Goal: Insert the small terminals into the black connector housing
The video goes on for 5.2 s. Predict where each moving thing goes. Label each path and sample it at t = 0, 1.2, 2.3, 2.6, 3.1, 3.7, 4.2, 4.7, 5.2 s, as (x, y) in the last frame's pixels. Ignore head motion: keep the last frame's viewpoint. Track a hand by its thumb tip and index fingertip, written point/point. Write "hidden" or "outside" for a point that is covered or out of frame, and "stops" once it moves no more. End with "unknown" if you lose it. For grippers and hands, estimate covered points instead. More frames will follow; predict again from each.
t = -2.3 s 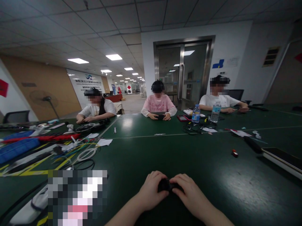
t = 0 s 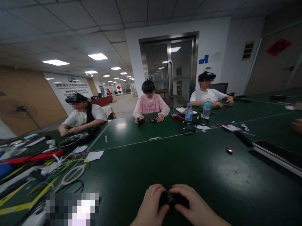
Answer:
black connector housing: (168, 199) (167, 195) (164, 196) (163, 194) (164, 195) stops
small terminal: (171, 198) (171, 194) (170, 196) (170, 194) (170, 195) (171, 190) (181, 175) (184, 172) (183, 172)
left hand: (164, 210)/(167, 194) (167, 203)/(169, 190) (167, 204)/(167, 188) (166, 202)/(166, 189) (166, 203)/(167, 189) (166, 205)/(167, 192) stops
right hand: (179, 206)/(169, 192) (177, 197)/(170, 187) (173, 199)/(168, 194) (173, 197)/(168, 192) (173, 197)/(168, 193) (174, 192)/(169, 188) (183, 176)/(180, 170) (186, 172)/(184, 167) (185, 171)/(183, 168)

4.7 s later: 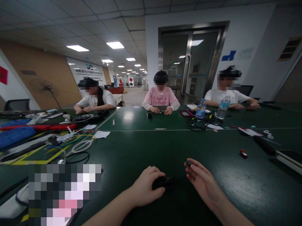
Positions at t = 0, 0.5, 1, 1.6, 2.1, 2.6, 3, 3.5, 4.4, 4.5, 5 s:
black connector housing: (164, 183) (164, 183) (164, 183) (164, 183) (164, 183) (162, 183) (163, 184) (164, 180) (169, 179) stops
small terminal: (188, 164) (187, 164) (186, 163) (181, 167) (179, 169) (170, 184) (169, 187) (169, 181) (172, 180) stops
left hand: (163, 191)/(167, 177) (164, 192)/(167, 179) (163, 192)/(167, 177) (163, 193)/(167, 179) (163, 192)/(167, 177) (164, 192)/(167, 178) (163, 193)/(168, 178) (163, 190)/(166, 172) (165, 178)/(168, 171) (166, 180)/(169, 174) (170, 192)/(168, 172)
right hand: (191, 164)/(188, 160) (190, 163)/(188, 160) (189, 163)/(185, 160) (184, 167)/(181, 162) (182, 170)/(179, 163) (172, 187)/(167, 180) (172, 192)/(166, 185) (175, 186)/(170, 172) (177, 184)/(173, 171) (178, 186)/(173, 173) (179, 185)/(172, 176)

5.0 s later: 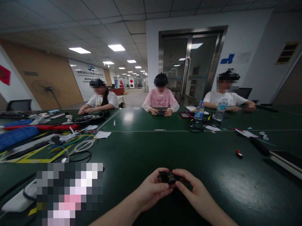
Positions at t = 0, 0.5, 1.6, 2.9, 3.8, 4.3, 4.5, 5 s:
black connector housing: (167, 178) (169, 180) (165, 183) stops
small terminal: (171, 179) (173, 182) (171, 184) (170, 186) (170, 184) (182, 169) (184, 167) (189, 166)
left hand: (169, 188)/(167, 170) (172, 190)/(169, 175) (167, 195)/(170, 180) (166, 195)/(170, 179) (166, 194)/(168, 182) stops
right hand: (177, 183)/(171, 174) (177, 184)/(171, 176) (173, 189)/(167, 181) (172, 191)/(167, 186) (172, 188)/(168, 182) (183, 172)/(180, 164) (186, 169)/(184, 161) (192, 164)/(187, 161)

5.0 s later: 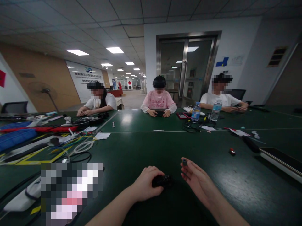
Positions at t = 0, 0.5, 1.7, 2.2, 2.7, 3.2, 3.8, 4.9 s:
small terminal: (184, 163) (181, 165) (166, 184) (167, 180) (165, 180) (166, 183) stops
left hand: (162, 191)/(166, 178) (163, 191)/(166, 177) (163, 191)/(166, 176) (163, 188)/(166, 177) (163, 183)/(166, 176) (164, 191)/(167, 178) stops
right hand: (187, 161)/(183, 159) (183, 166)/(180, 162) (169, 188)/(163, 183) (171, 189)/(164, 175) (172, 183)/(165, 179) (171, 188)/(165, 183) (171, 185)/(165, 182) (169, 186)/(164, 179)

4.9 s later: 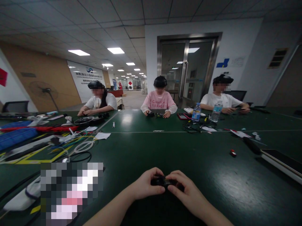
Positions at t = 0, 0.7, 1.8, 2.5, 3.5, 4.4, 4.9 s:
right hand: (169, 186)/(164, 180) (170, 187)/(164, 180) (170, 187)/(166, 175) (170, 186)/(167, 173) (170, 186)/(166, 174) (169, 187)/(164, 179) (170, 187)/(165, 180)

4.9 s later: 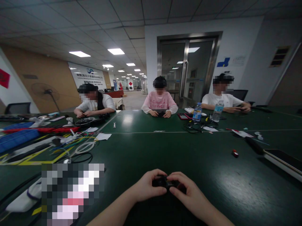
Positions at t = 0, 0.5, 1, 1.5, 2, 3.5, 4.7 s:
left hand: (166, 192)/(168, 177) (165, 193)/(168, 179) (166, 192)/(168, 179) (165, 192)/(168, 179) (165, 191)/(167, 179) (165, 192)/(168, 179) (156, 192)/(158, 172)
right hand: (171, 188)/(166, 181) (171, 188)/(166, 182) (171, 188)/(166, 180) (172, 189)/(166, 179) (171, 188)/(166, 181) (171, 190)/(166, 181) (173, 188)/(169, 176)

